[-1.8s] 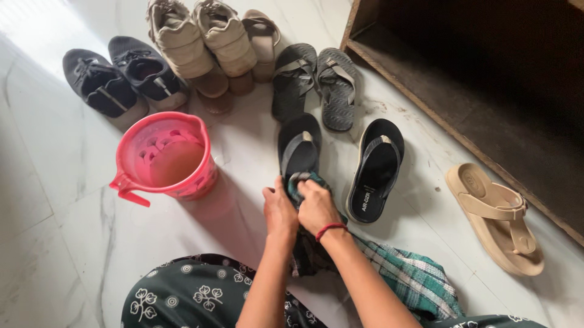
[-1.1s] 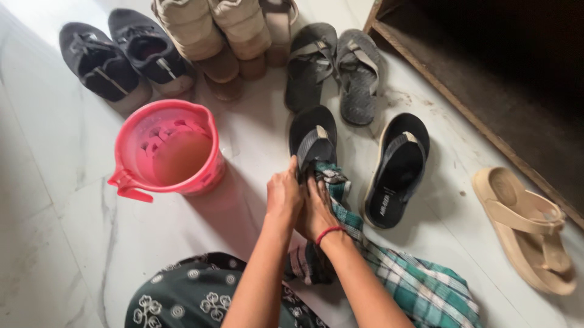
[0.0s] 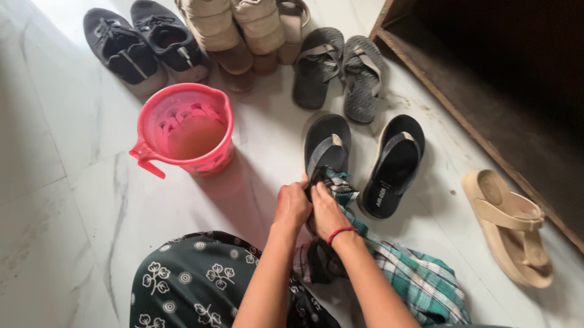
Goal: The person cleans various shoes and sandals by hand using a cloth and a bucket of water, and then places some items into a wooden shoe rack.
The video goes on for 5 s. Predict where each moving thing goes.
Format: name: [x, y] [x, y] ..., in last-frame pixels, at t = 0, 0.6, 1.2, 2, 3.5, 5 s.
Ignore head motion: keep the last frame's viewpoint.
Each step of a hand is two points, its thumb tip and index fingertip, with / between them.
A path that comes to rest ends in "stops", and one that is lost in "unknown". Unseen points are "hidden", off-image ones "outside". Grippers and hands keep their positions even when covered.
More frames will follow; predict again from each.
left hand: [309, 191]/[307, 175] [311, 197]/[302, 171] [307, 193]/[310, 176] [306, 190]/[303, 177] [304, 175]/[309, 142] [306, 188]/[317, 150]
right hand: [318, 206]/[313, 184] [323, 218]/[313, 199] [317, 219]/[313, 212] [323, 225]/[314, 212] [349, 181]/[342, 168] [313, 186]/[314, 163]

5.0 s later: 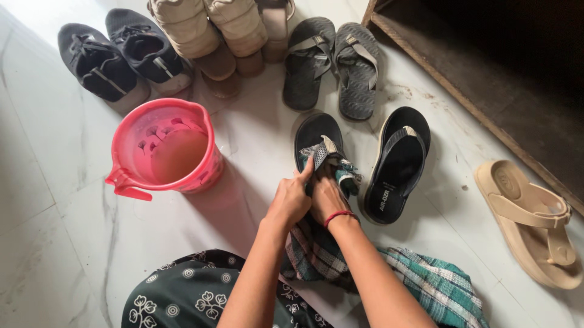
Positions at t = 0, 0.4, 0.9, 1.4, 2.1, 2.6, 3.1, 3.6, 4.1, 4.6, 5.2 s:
green plaid cloth: [383, 260] [385, 263] [384, 262] [379, 260] [397, 274] [370, 261] [359, 247] [350, 247] [388, 263] [372, 268] [362, 250]
left hand: [301, 195]/[310, 153] [309, 188]/[301, 151] [304, 179]/[307, 152] [306, 180]/[307, 151] [299, 178]/[296, 148] [302, 182]/[298, 147] [313, 189]/[297, 156] [319, 189]/[307, 156] [327, 182]/[289, 156] [309, 192]/[290, 154] [333, 191]/[333, 184]
right hand: [309, 190]/[309, 165] [312, 199]/[306, 178] [308, 198]/[309, 176] [309, 195]/[312, 171] [329, 245]/[319, 235] [378, 208]/[373, 209] [364, 158]/[358, 143] [330, 161]/[332, 134] [327, 185]/[336, 181] [351, 193]/[360, 189] [328, 154]/[323, 125]

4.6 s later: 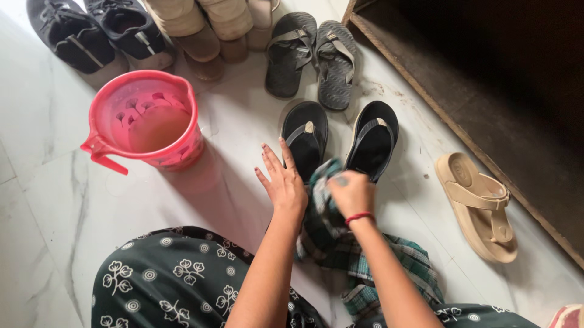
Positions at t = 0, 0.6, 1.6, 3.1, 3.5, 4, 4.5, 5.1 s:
black flip-flop: [304, 150] [303, 152] [304, 152] [308, 153] [298, 158] [290, 156] stops
green plaid cloth: [347, 246] [338, 228] [344, 233] [344, 216] [349, 219] [338, 242] [343, 247] [337, 241]
left hand: [292, 178]/[276, 140] [314, 178]/[314, 171] [317, 182]/[312, 162] [320, 180]/[309, 154] [294, 190]/[294, 157] [273, 170]/[269, 129] [275, 166]/[272, 153] [272, 168]/[271, 149]
right hand: [331, 178]/[338, 176] [312, 141]/[308, 114] [316, 159]/[304, 145] [372, 150]/[371, 145] [406, 170]/[402, 158] [314, 180]/[320, 165] [305, 202]/[295, 170] [316, 191]/[311, 169]

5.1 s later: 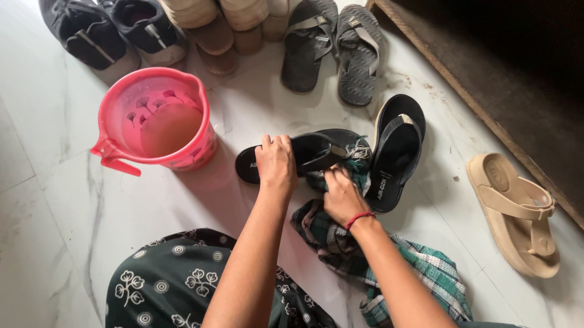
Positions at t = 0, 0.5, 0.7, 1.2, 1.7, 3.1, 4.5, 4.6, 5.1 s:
green plaid cloth: [356, 246] [356, 250] [351, 248] [360, 250] [363, 248] [368, 259] [365, 248] [361, 245] [359, 245]
left hand: [285, 165]/[283, 145] [284, 171]/[284, 146] [282, 169]/[283, 146] [282, 167]/[283, 143] [281, 163]/[281, 142] [283, 152]/[287, 133] [320, 157]/[301, 130] [319, 158]/[303, 131] [323, 157]/[306, 129]
right hand: [332, 191]/[328, 166] [325, 198]/[306, 176] [323, 193]/[307, 173] [340, 186]/[328, 173] [356, 193]/[353, 166] [363, 202]/[355, 190] [343, 187]/[332, 161] [325, 195]/[321, 164] [319, 202]/[322, 179]

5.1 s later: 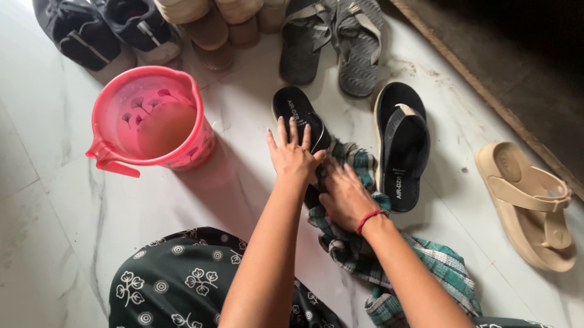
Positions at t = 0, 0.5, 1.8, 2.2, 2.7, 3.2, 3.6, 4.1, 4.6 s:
black flip-flop: [304, 144] [304, 144] [303, 146] [305, 145] [302, 150] [300, 150] [319, 158] [348, 149] [360, 143]
green plaid cloth: [365, 241] [391, 258] [366, 247] [384, 249] [404, 278] [415, 286] [428, 286] [437, 276] [419, 278]
left hand: [326, 151]/[308, 123] [318, 150]/[302, 123] [317, 150]/[302, 122] [318, 149]/[303, 121] [325, 142]/[284, 123] [310, 180]/[302, 168] [341, 177]/[338, 167] [362, 172]/[368, 154] [379, 152]/[380, 150]
right hand: [322, 198]/[325, 174] [329, 234]/[323, 208] [333, 162]/[330, 145] [335, 195]/[335, 181] [369, 213]/[364, 225] [389, 225]/[385, 236] [379, 222]/[376, 227] [362, 223]/[362, 230] [380, 205]/[390, 198]

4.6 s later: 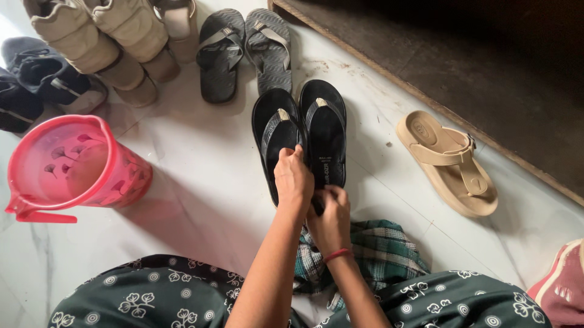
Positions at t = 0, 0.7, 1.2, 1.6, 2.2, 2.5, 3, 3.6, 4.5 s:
black flip-flop: [280, 149] [281, 144] [277, 152] [279, 152] [278, 146] [281, 149] [281, 146] [277, 140] [366, 156]
black flip-flop: [324, 137] [326, 135] [321, 140] [325, 140] [322, 134] [322, 134] [323, 139] [331, 140] [473, 183]
left hand: [298, 153]/[301, 151] [310, 169]/[295, 149] [303, 198]/[279, 175] [292, 202]/[282, 193] [313, 174]/[277, 146] [306, 159]/[290, 149] [303, 157]/[298, 144] [304, 149]/[298, 129] [422, 139]/[414, 126]
right hand: [307, 202]/[317, 193] [312, 179]/[339, 157] [299, 216]/[336, 185] [311, 216]/[333, 199] [319, 170]/[328, 152] [319, 160]/[324, 148] [310, 150]/[319, 147] [317, 144]/[321, 148] [424, 131]/[423, 145]

